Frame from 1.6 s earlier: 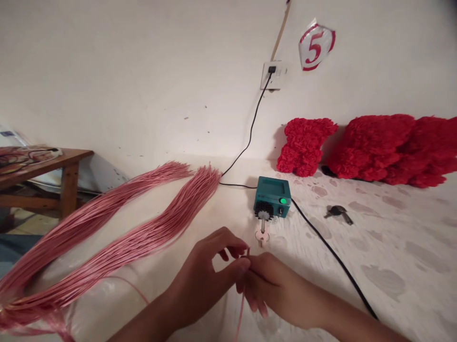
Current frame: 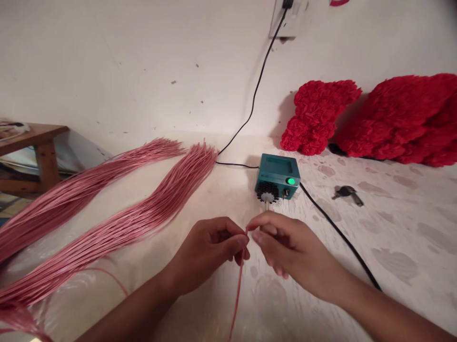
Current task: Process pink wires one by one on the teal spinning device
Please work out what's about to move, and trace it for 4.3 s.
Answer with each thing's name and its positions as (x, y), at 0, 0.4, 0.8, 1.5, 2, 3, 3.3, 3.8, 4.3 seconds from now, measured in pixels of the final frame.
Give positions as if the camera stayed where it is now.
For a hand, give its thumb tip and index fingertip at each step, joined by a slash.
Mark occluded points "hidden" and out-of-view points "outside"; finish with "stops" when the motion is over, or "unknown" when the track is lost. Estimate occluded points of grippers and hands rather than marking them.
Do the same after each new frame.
single pink wire: (237, 299) (240, 301) (239, 307) (240, 309) (237, 320) outside outside outside (233, 333)
left hand: (249, 238)/(247, 247) (250, 240)/(249, 251) (249, 249)/(250, 259) (249, 253)/(251, 265) (243, 250)/(247, 261) (242, 262)/(243, 276) (245, 261)/(240, 270) (246, 260)/(237, 266) (235, 236)/(222, 246)
right hand: (254, 230)/(251, 237) (250, 234)/(249, 245) (253, 243)/(254, 249) (257, 252)/(257, 259) (254, 250)/(255, 257) (265, 265)/(266, 270) (267, 267)/(269, 272) (264, 269)/(273, 274) (274, 247)/(276, 253)

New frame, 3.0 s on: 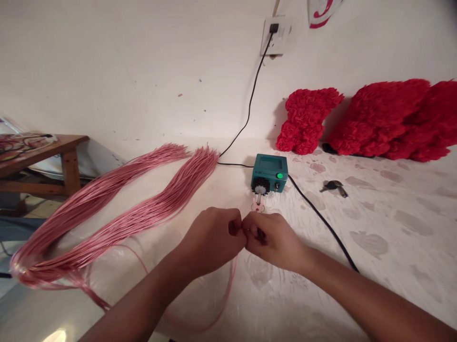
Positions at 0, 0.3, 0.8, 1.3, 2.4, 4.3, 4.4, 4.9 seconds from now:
single pink wire: (223, 306) (226, 303) (230, 301) (229, 284) (204, 246) (209, 210) (246, 183) (236, 217)
left hand: (235, 233)/(235, 242) (237, 233)/(233, 238) (239, 233)/(231, 236) (229, 213)/(219, 219) (172, 193)/(176, 197) (206, 153)/(212, 153) (240, 182)/(249, 186) (251, 242)/(252, 250)
right hand: (252, 237)/(252, 239) (254, 238)/(255, 239) (253, 240)/(258, 241) (258, 221)/(259, 224) (261, 190)/(264, 208) (255, 207)/(247, 210) (258, 206)/(251, 209) (269, 233)/(260, 234)

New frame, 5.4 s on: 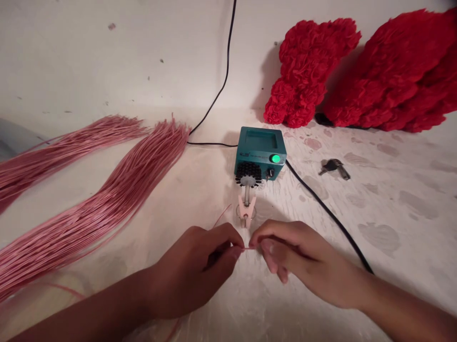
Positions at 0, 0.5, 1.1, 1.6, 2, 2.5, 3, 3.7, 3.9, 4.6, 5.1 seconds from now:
single pink wire: (244, 249) (245, 248) (246, 247) (246, 241) (184, 306) (180, 317) (180, 318) (175, 324) (163, 340) (246, 258) (248, 260)
left hand: (236, 247)/(240, 257) (235, 248)/(239, 258) (234, 248)/(238, 257) (237, 241)/(236, 253) (230, 225)/(226, 238) (236, 244)/(235, 255) (237, 247)/(237, 258) (236, 247)/(242, 253) (235, 248)/(235, 263) (238, 255)/(243, 267) (241, 257)/(244, 267)
right hand: (260, 239)/(253, 256) (254, 249)/(257, 258) (260, 252)/(260, 257) (263, 249)/(261, 254) (257, 263)/(265, 283) (262, 249)/(253, 242) (258, 249)/(255, 257) (261, 240)/(257, 248) (259, 238)/(259, 248) (261, 258)/(256, 256) (254, 267)/(256, 272)

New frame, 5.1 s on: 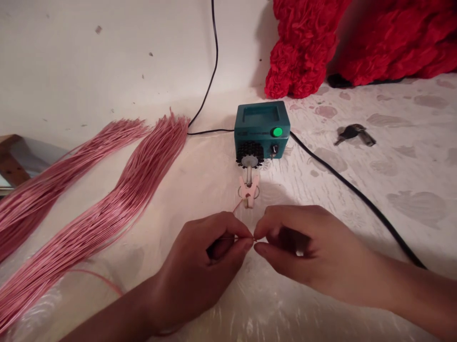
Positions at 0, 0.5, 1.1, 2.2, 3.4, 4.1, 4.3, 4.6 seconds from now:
left hand: (245, 237)/(249, 247) (245, 238)/(249, 248) (246, 242)/(251, 257) (244, 243)/(253, 255) stops
right hand: (259, 246)/(260, 250) (267, 246)/(267, 256) (275, 249)/(282, 254) (273, 251)/(269, 257) (270, 247)/(269, 253) (274, 249)/(272, 255) stops

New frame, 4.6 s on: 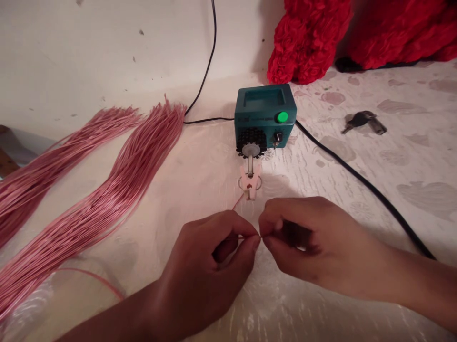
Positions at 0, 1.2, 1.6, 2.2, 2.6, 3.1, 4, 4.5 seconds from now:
single pink wire: (258, 237) (256, 232) (248, 232) outside outside outside outside outside
left hand: (245, 235)/(252, 247) (243, 232)/(251, 243) (240, 223)/(241, 248) (231, 255)/(197, 302) (229, 268)/(229, 282) (234, 262)/(228, 282) (234, 256)/(243, 269) (226, 233)/(220, 278)
right hand: (277, 245)/(276, 249) (265, 239)/(268, 244) (264, 238)/(271, 247) (272, 230)/(271, 242) (271, 229)/(270, 241) (270, 232)/(268, 241) (269, 231)/(267, 242) (271, 238)/(268, 248)

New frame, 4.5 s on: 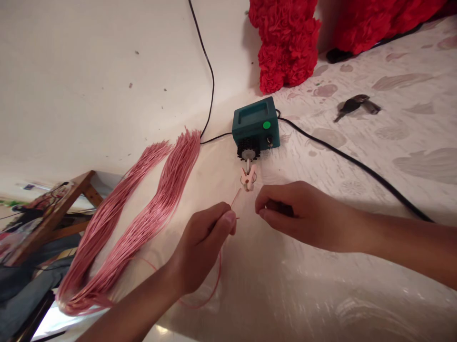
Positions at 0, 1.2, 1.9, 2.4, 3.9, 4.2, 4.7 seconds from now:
single pink wire: (215, 288) (251, 221) (251, 211) (252, 217) (242, 225) (238, 226) (237, 224)
left hand: (230, 212)/(228, 239) (239, 223)/(247, 230) (247, 215)/(253, 215) (244, 216)/(253, 222) (232, 221)/(229, 238) (230, 223)/(221, 244) (229, 225)/(218, 245)
right hand: (265, 215)/(263, 222) (268, 220)/(260, 225) (257, 211)/(259, 225) (253, 213)/(265, 231) (265, 226)/(236, 207) (264, 226)/(239, 204) (268, 221)/(241, 207)

